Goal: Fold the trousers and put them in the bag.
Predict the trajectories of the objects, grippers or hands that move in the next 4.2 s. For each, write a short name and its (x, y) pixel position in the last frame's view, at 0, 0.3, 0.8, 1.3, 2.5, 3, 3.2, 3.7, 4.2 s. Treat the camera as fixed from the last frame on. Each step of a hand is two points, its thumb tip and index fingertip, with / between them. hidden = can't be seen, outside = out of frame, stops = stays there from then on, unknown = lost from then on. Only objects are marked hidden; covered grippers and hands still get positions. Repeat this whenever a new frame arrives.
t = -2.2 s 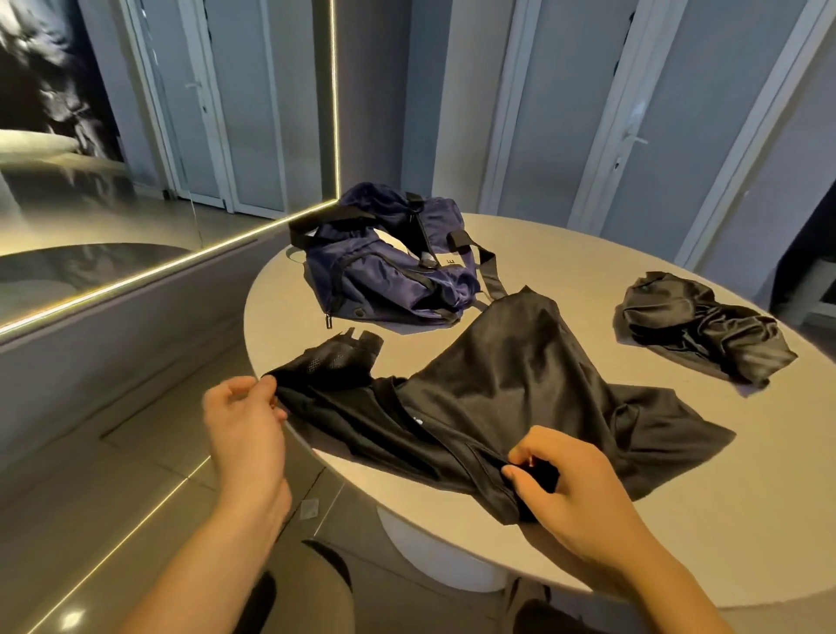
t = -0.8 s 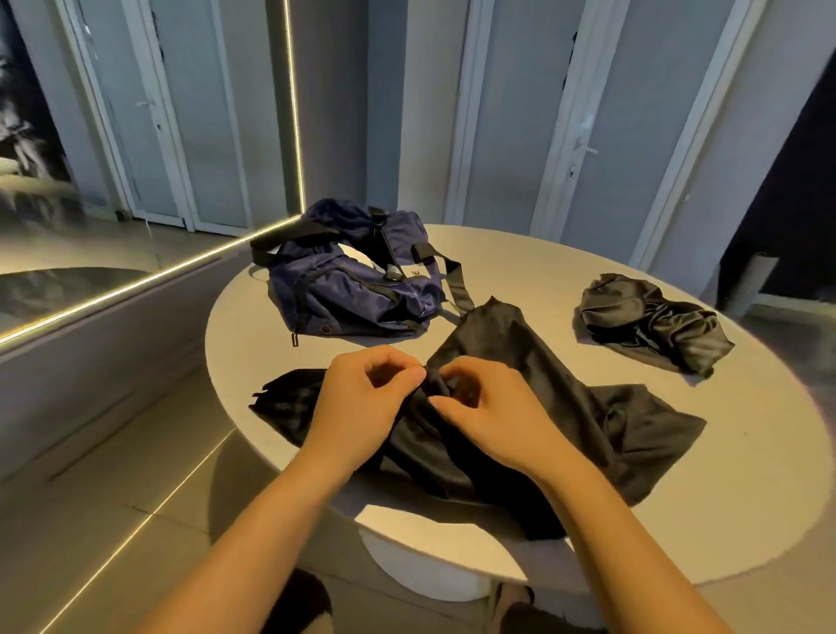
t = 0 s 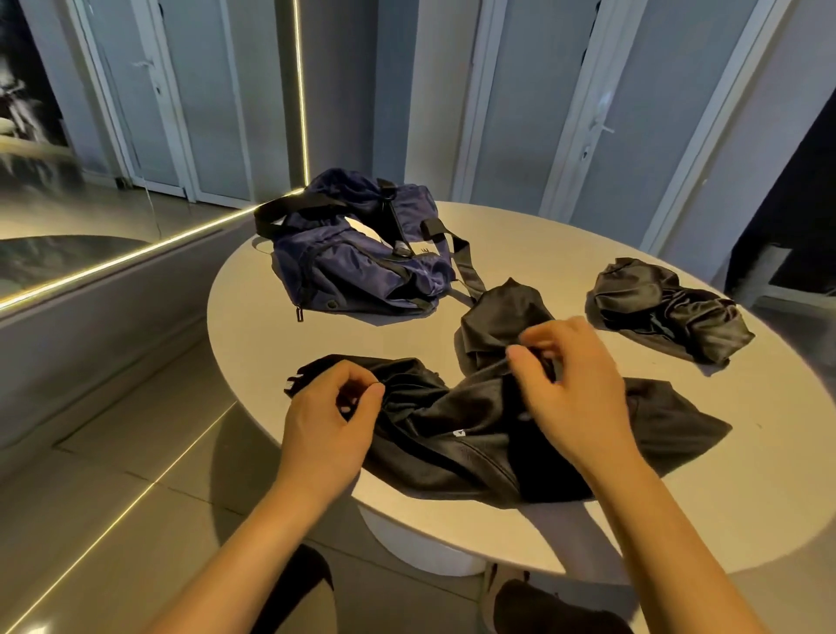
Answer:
black garment with white stripes: (486, 418) (482, 414) (515, 426) (495, 422) (486, 419) (498, 416) (496, 421) (483, 419) (480, 420)
left hand: (379, 384)/(380, 391) (380, 394)/(380, 395) (415, 384)/(410, 368) (361, 350)/(371, 362) (372, 349)/(368, 332) (408, 354)/(417, 362) (411, 379)/(418, 376) (405, 384)/(416, 385) (418, 388)/(422, 394)
right hand: (511, 345)/(517, 340) (464, 394)/(467, 399) (537, 479)/(542, 478) (561, 476)/(559, 486) (562, 408)/(546, 410) (575, 402)/(555, 424) (564, 408)/(551, 420) (503, 417)/(503, 422) (472, 425)/(466, 430)

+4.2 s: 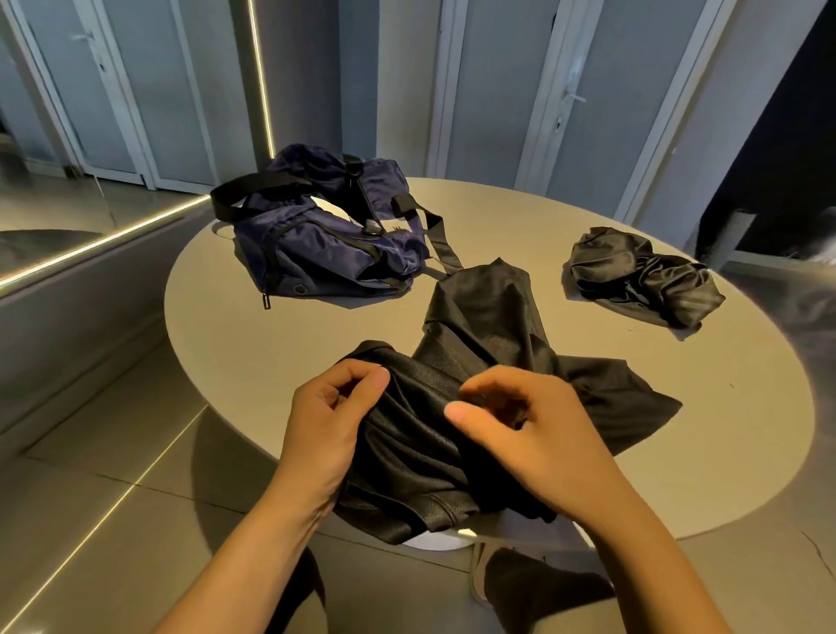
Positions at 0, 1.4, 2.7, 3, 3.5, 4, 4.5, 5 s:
black garment with white stripes: (457, 399) (481, 407) (506, 416) (506, 415) (508, 402) (509, 426) (517, 402) (436, 239)
left hand: (391, 370)/(396, 376) (452, 404)/(428, 432) (476, 363)/(466, 365) (475, 399)/(470, 396) (541, 459)/(548, 456) (421, 432)/(371, 358) (360, 401)/(360, 398) (399, 99)/(399, 51)
right hand: (448, 405)/(443, 411) (517, 353)/(484, 362) (554, 355)/(528, 351) (566, 350)/(553, 354) (545, 366)/(556, 414) (630, 349)/(615, 325) (716, 255)/(678, 243) outside

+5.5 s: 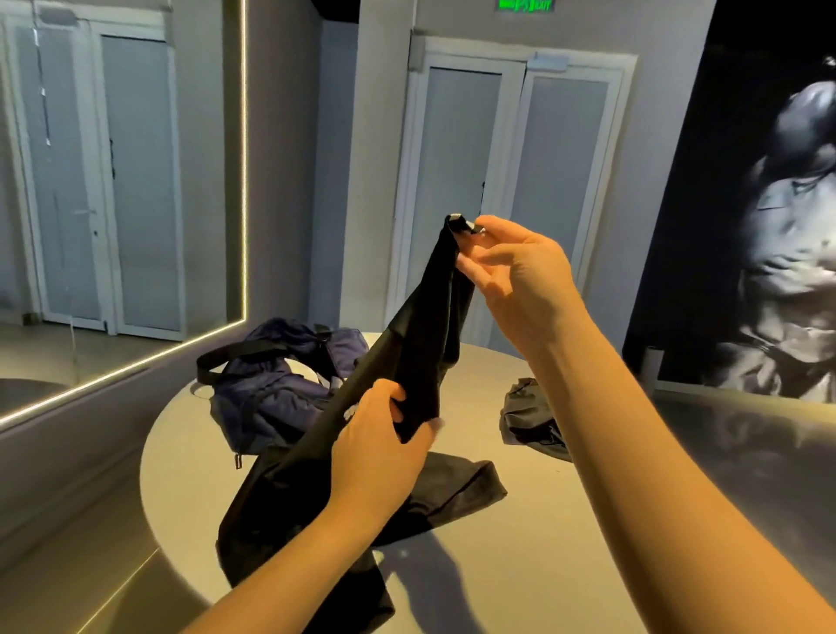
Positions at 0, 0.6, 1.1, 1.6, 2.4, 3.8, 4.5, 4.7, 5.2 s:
black garment with white stripes: (359, 451) (409, 422) (440, 438) (479, 514) (485, 516) (400, 568) (359, 572) (352, 565) (381, 535)
left hand: (441, 414)/(412, 406) (353, 288)/(367, 297) (429, 302)/(429, 316) (518, 333)/(526, 327) (529, 411)/(529, 422) (440, 491)/(423, 496) (393, 541)/(367, 514) (367, 545)/(364, 527) (363, 423)/(356, 432)
right hand: (480, 270)/(476, 229) (598, 196)/(583, 217) (626, 276)/(620, 293) (572, 306)/(561, 319) (595, 319)/(586, 331) (514, 440)/(521, 440) (488, 483)/(499, 494) (495, 477)/(511, 488) (546, 401)/(540, 411)

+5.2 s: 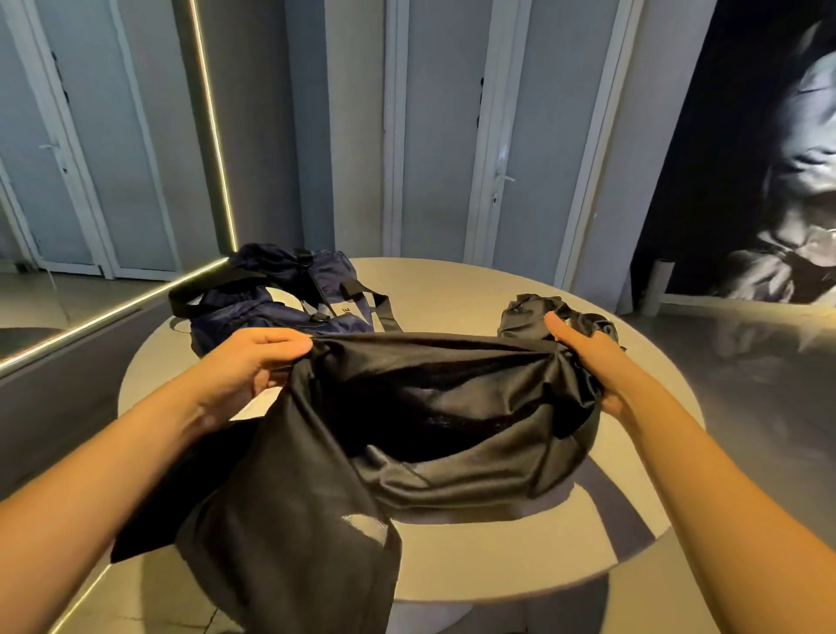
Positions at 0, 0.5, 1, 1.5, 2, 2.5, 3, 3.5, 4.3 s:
black garment with white stripes: (359, 457) (394, 491) (406, 464) (383, 397) (393, 460) (349, 534) (412, 466) (407, 473) (393, 445)
left hand: (327, 345)/(325, 356) (464, 437)/(448, 431) (390, 375)/(394, 383) (254, 162)/(278, 172) outside outside (147, 155)/(152, 199) (260, 333)/(255, 337) (302, 319)/(295, 319)
right hand: (539, 312)/(534, 325) (532, 294)/(538, 308) (551, 284)/(553, 320) (545, 188)/(554, 192) outside (757, 208)/(721, 173) (677, 190)/(668, 206) (514, 335)/(534, 342) (502, 350)/(510, 345)

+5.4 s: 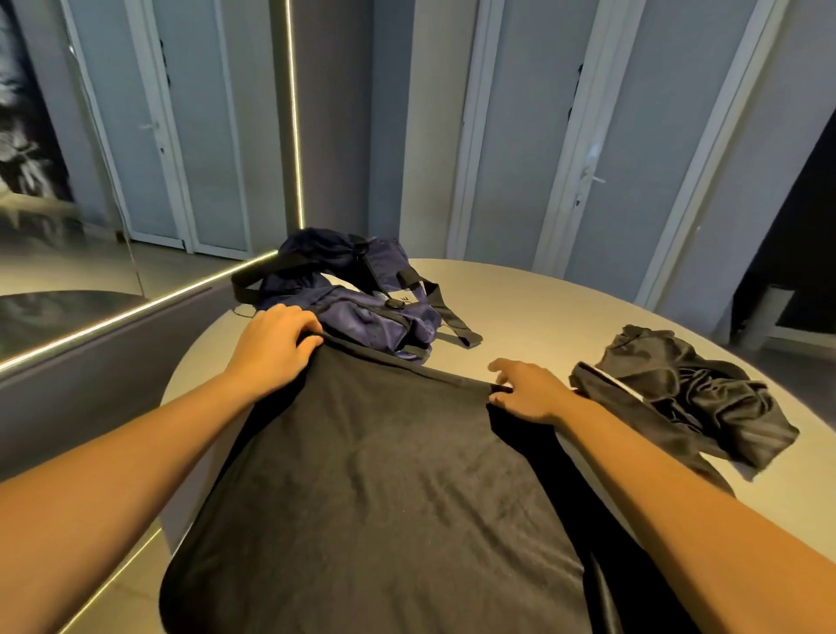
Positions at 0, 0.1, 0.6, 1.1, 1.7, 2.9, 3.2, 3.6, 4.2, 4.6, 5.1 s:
black garment with white stripes: (411, 510) (408, 508) (417, 529) (457, 597) (456, 599) (476, 598) (453, 586) (449, 589) (453, 591) (462, 567) (484, 544)
left hand: (318, 338)/(317, 336) (310, 340)/(312, 339) (288, 355)/(291, 352) (245, 448)/(263, 440) (256, 458)/(261, 460) (452, 500)/(438, 442) (433, 481)/(418, 427) (416, 475)/(409, 422) (400, 469)/(397, 418) (467, 402)/(444, 402) (536, 380)/(525, 382)
right hand: (492, 397)/(488, 373) (493, 399)/(490, 389) (519, 384)/(521, 383) (513, 455)/(514, 459) (503, 459)/(511, 468) (515, 443)/(527, 474) (587, 422)/(597, 461) (643, 469)/(641, 475) (612, 484)/(627, 453) (639, 478)/(637, 459) (661, 469)/(658, 442)

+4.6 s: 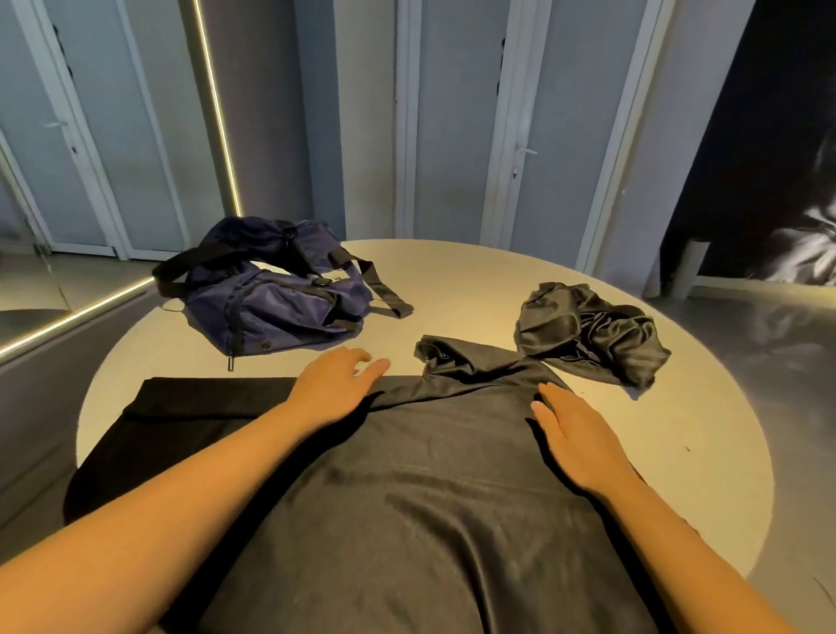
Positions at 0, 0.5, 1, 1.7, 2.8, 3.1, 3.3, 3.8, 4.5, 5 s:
black garment with white stripes: (392, 503) (415, 483) (395, 508) (379, 510) (390, 512) (389, 508) (392, 510) (389, 509) (380, 519) (377, 521)
left hand: (386, 360)/(370, 365) (456, 337)/(446, 340) (493, 428)/(477, 408) (443, 439)/(454, 422) (441, 431)/(443, 418) (440, 432)/(443, 417) (441, 431)/(445, 412) (437, 425)/(431, 410) (431, 427)/(424, 403) (431, 430)/(424, 406)
right hand: (536, 405)/(539, 391) (555, 396)/(557, 375) (606, 371)/(576, 385) (568, 389)/(573, 387) (583, 407)/(590, 414) (575, 397)/(592, 396) (592, 378)/(597, 379) (576, 384)/(598, 400) (588, 436)/(589, 439) (574, 440)/(572, 446)

